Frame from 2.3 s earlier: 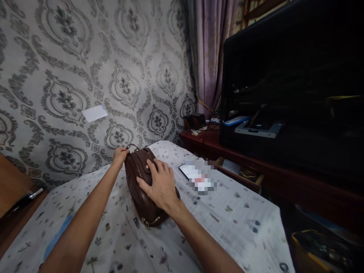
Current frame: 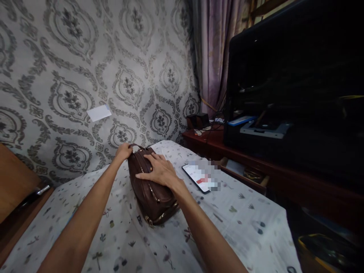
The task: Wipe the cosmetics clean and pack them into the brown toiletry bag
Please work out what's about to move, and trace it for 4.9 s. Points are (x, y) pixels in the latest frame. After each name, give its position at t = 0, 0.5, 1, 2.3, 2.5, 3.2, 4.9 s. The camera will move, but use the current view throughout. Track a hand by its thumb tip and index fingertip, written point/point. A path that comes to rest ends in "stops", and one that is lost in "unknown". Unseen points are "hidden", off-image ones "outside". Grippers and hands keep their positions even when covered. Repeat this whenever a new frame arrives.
left hand: (134, 147)/(132, 146) (137, 145)/(136, 145) (144, 143)/(142, 142) (137, 147)/(135, 150) (132, 151)/(130, 155) (141, 149)/(142, 145) (130, 152)/(131, 156)
right hand: (136, 175)/(144, 156) (136, 175)/(143, 156) (135, 175)/(144, 156) (141, 171)/(149, 156) (143, 176)/(152, 160) (144, 176)/(152, 160) (155, 181)/(157, 168)

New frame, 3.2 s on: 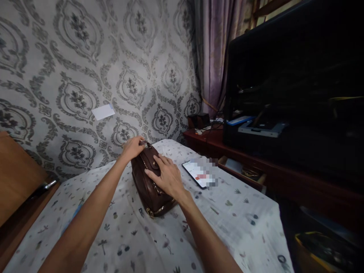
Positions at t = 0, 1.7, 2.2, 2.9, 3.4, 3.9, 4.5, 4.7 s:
left hand: (144, 146)/(144, 143) (134, 149)/(134, 153) (134, 151)/(137, 153) (141, 151)/(139, 152) (160, 180)/(164, 169) (157, 180)/(163, 171) stops
right hand: (146, 170)/(154, 157) (157, 176)/(159, 163) (158, 176)/(159, 164) (157, 176)/(158, 163) (169, 169)/(164, 159) (152, 146)/(152, 150) (154, 143)/(154, 150) (155, 145)/(155, 150)

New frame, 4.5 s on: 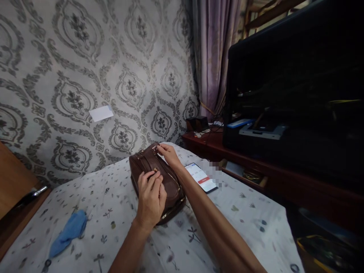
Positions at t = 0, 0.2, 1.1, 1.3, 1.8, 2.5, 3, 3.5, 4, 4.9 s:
left hand: (159, 184)/(167, 178) (159, 184)/(166, 178) (167, 173)/(163, 165) (170, 181)/(164, 169) (169, 186)/(165, 173) (156, 168)/(155, 159) (154, 150)/(154, 154) (156, 150)/(154, 159) (162, 184)/(161, 174) (158, 189)/(158, 177)
right hand: (155, 145)/(156, 152) (157, 147)/(157, 153) (168, 159)/(162, 159) (168, 168)/(166, 163) (173, 168)/(167, 167) (171, 178)/(170, 166) (171, 178)/(171, 167) (171, 178)/(171, 167) (170, 178)/(171, 167) (165, 188)/(170, 165)

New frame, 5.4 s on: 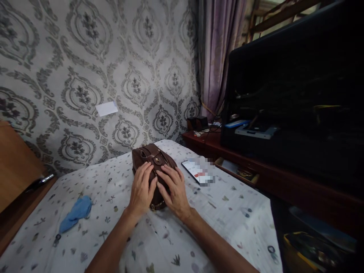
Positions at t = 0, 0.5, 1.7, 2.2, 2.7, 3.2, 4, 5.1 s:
left hand: (154, 178)/(155, 166) (152, 181)/(150, 168) (141, 150)/(143, 148) (141, 149)/(142, 153) (150, 152)/(151, 150) (157, 146)/(156, 150) (159, 150)/(157, 149) (148, 157)/(147, 160)
right hand: (161, 181)/(156, 172) (160, 182)/(154, 173) (158, 183)/(154, 173) (159, 183)/(154, 173) (160, 183)/(155, 173) (161, 180)/(169, 168) (162, 181)/(165, 172) (163, 179)/(167, 165)

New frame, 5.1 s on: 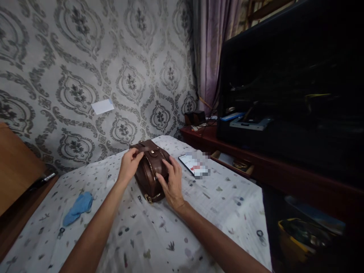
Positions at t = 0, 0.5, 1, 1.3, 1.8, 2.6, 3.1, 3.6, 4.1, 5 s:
left hand: (143, 153)/(143, 155) (142, 162)/(143, 156) (159, 174)/(167, 168) (159, 175)/(168, 167) (161, 175)/(167, 167) (162, 173)/(166, 167) (162, 174)/(166, 167) (162, 174)/(167, 169) (158, 152)/(157, 145) (149, 156)/(147, 149)
right hand: (158, 173)/(162, 160) (159, 172)/(162, 159) (160, 172)/(167, 159) (159, 175)/(165, 160) (168, 161)/(168, 155) (167, 156)/(166, 155) (166, 166)/(168, 157) (165, 170)/(169, 159) (165, 169)/(170, 158) (166, 170)/(174, 157)

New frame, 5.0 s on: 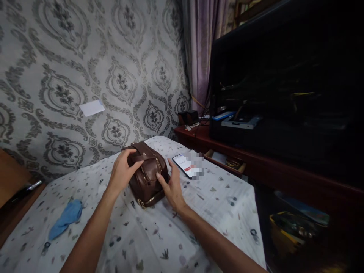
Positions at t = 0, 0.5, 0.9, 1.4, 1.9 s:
left hand: (140, 159)/(138, 152) (130, 157)/(133, 162) (134, 162)/(135, 166) (134, 172)/(136, 163) (140, 172)/(139, 160)
right hand: (159, 173)/(166, 159) (158, 177)/(147, 172) (159, 178)/(148, 171) (152, 180)/(148, 174) (152, 180)/(148, 173)

